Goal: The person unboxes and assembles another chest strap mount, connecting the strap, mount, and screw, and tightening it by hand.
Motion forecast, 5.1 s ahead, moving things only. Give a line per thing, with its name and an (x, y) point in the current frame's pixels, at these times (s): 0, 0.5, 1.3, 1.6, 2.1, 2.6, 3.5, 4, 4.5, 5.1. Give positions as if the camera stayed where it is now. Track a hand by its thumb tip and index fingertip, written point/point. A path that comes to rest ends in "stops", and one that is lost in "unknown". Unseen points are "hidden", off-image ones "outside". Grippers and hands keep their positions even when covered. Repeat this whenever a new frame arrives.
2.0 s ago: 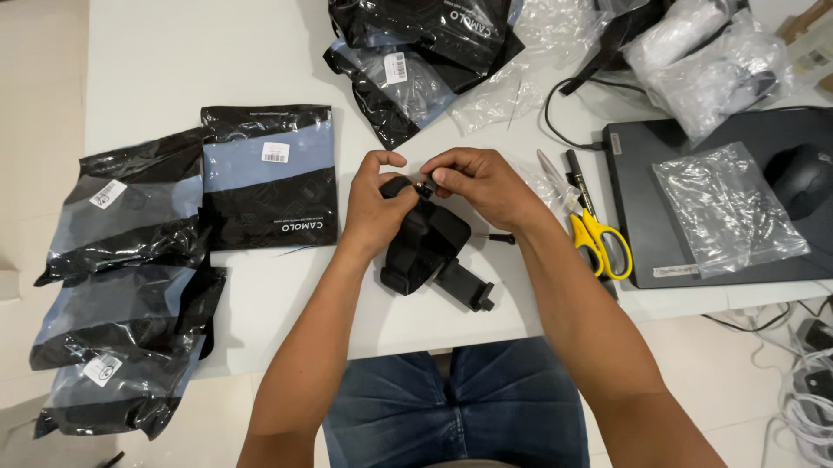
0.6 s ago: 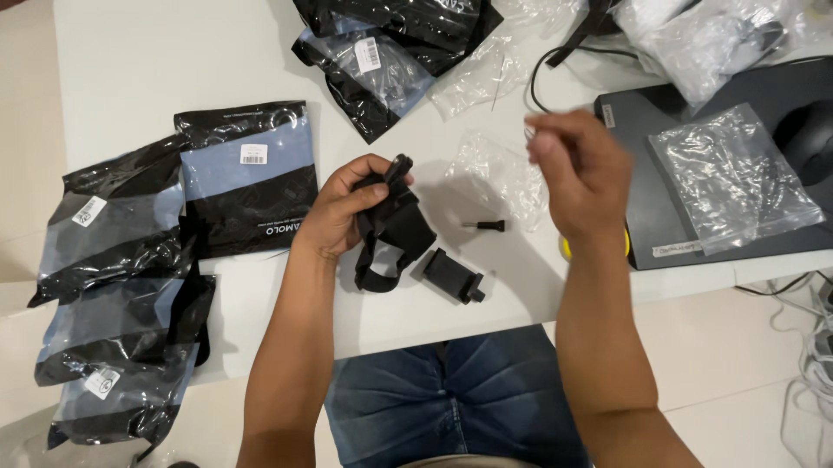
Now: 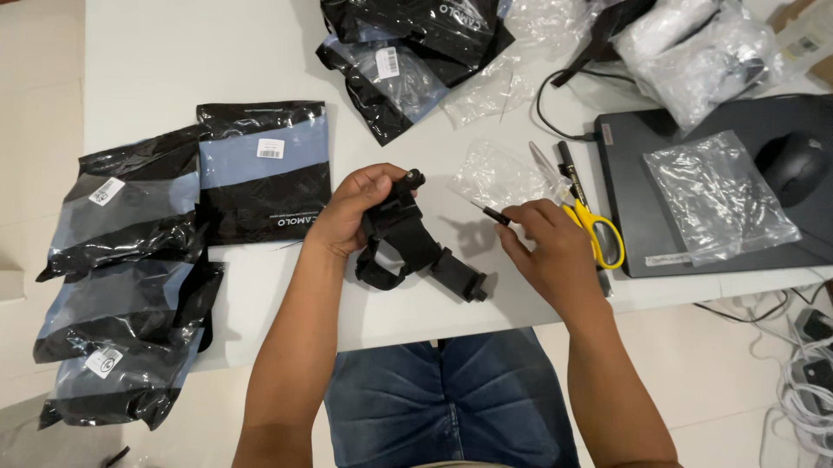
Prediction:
black elastic strap with camera mount: (397, 234) (396, 231) (404, 226) (402, 224) (372, 197) (380, 203) (400, 202) (418, 184) (414, 186) (407, 192)
black thumb screw: (492, 213) (435, 224) (433, 199) (434, 191) (377, 152) (392, 158) (415, 149) (437, 133) (427, 146) (423, 148)
left hand: (389, 179)/(406, 181) (385, 172)/(405, 176) (405, 168)/(413, 173) (405, 168)/(408, 168) (350, 138)/(361, 143) (364, 146)/(373, 146) (382, 144)/(391, 143) (413, 135)/(417, 133) (403, 129)/(410, 141) (395, 131)/(397, 147)
right hand: (504, 224)/(505, 216) (438, 230)/(442, 226) (436, 207)/(443, 203) (441, 197)/(441, 194) (385, 155)/(375, 146) (400, 162)/(390, 151) (422, 157)/(409, 138) (444, 137)/(434, 130) (439, 134)/(431, 151) (428, 149)/(441, 169)

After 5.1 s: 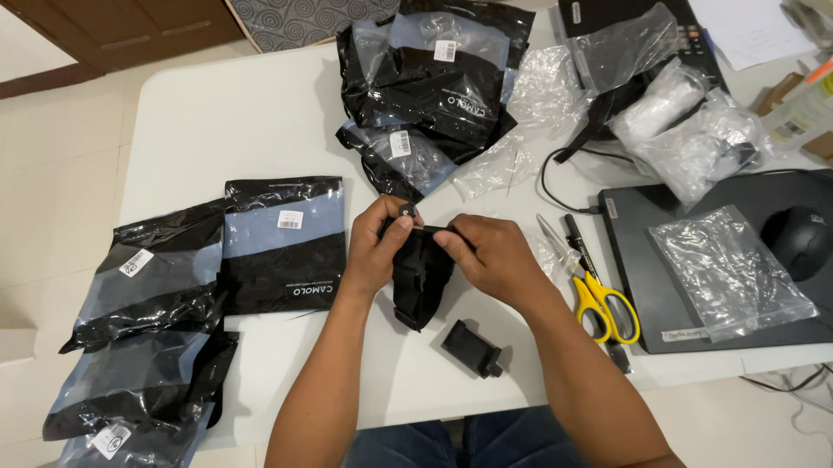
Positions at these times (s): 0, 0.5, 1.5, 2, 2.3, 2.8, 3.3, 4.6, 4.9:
right hand: (440, 231)/(452, 247) (452, 206)/(445, 250) (437, 232)/(434, 219) (442, 223)/(447, 239) (431, 243)/(438, 218) (440, 232)/(443, 229) (436, 233)/(439, 224) (440, 226)/(443, 232) (445, 225)/(444, 249)

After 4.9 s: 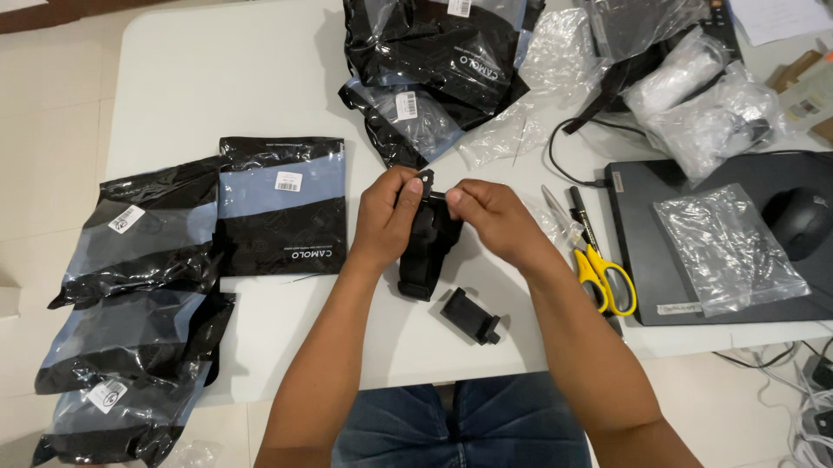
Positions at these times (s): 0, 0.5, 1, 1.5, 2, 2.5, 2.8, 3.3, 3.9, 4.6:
left hand: (411, 172)/(424, 196) (405, 173)/(422, 187) (397, 169)/(413, 185) (407, 171)/(420, 178) (420, 180)/(430, 189) (406, 173)/(418, 187) (417, 179)/(425, 193) (408, 178)/(418, 188) (424, 208)/(422, 182) (431, 212)/(428, 173)
right hand: (452, 190)/(449, 215) (436, 197)/(450, 196) (435, 203)/(439, 189) (436, 190)/(444, 184) (451, 193)/(451, 214) (435, 196)/(442, 194) (451, 190)/(447, 216) (439, 202)/(439, 197) (455, 196)/(448, 199) (457, 194)/(450, 210)

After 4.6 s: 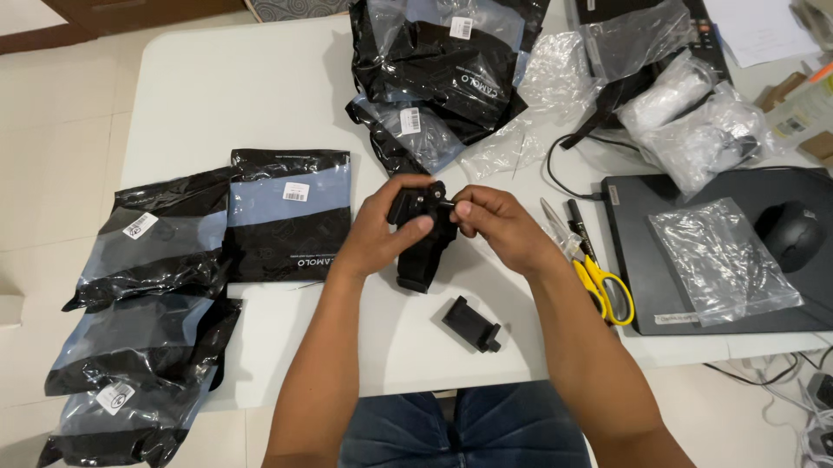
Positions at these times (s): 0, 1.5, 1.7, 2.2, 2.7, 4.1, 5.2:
black elastic strap with camera mount: (422, 237) (434, 243) (435, 244) (439, 241) (443, 203) (447, 236) (438, 248)
black thumb screw: (448, 204) (444, 202) (446, 203) (453, 202) (507, 164) hidden hidden
left hand: (434, 221)/(431, 184) (432, 206)/(435, 191) (438, 211)/(434, 194) (440, 215)/(432, 190) (377, 212)/(395, 196) (439, 223)/(444, 214) (433, 220)/(428, 180)
right hand: (459, 204)/(452, 219) (455, 196)/(450, 206) (457, 195)/(449, 209) (467, 191)/(458, 206) (521, 149)/(502, 168) (497, 185)/(478, 189) (431, 245)/(443, 198)

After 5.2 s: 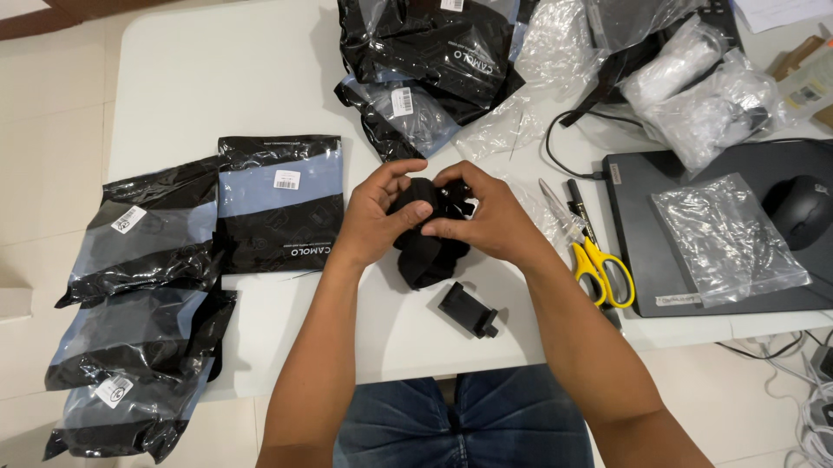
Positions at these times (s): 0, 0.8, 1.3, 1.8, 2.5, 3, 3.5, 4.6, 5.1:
black elastic strap with camera mount: (431, 234) (430, 224) (442, 231) (444, 229) (448, 225) (452, 228) (453, 220) (434, 224) (430, 234)
left hand: (425, 205)/(419, 163) (426, 214)/(417, 180) (430, 217)/(425, 185) (433, 196)/(423, 192) (428, 190)/(440, 187) (443, 208)/(430, 170) (435, 204)/(427, 175) (399, 203)/(413, 171) (425, 222)/(402, 199)
right hand: (424, 231)/(436, 181) (433, 218)/(438, 174) (446, 205)/(444, 184) (450, 175)/(448, 193) (455, 174)/(453, 170) (457, 173)/(454, 165) (457, 178)/(454, 163) (442, 203)/(448, 174) (431, 217)/(436, 183)

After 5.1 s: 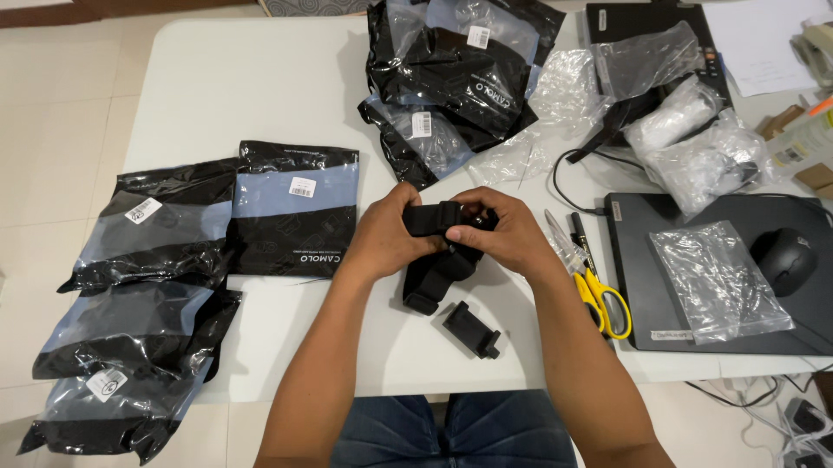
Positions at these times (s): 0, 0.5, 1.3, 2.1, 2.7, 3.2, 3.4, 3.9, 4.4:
black elastic strap with camera mount: (442, 252) (440, 258) (446, 260) (465, 254) (441, 255) (432, 256) (449, 262) (471, 239) (480, 235)
left hand: (439, 240)/(419, 216) (428, 216)/(441, 200) (446, 254)/(445, 212) (442, 249)/(437, 209) (466, 256)/(459, 209) (469, 270)/(465, 216) (469, 267)/(466, 213) (430, 231)/(446, 199) (455, 252)/(452, 216)
right hand: (446, 236)/(452, 204) (439, 246)/(444, 205) (456, 226)/(454, 221) (498, 217)/(497, 220) (456, 268)/(456, 232) (463, 242)/(453, 242) (459, 231)/(466, 247) (503, 189)/(497, 208) (521, 172)/(514, 198)

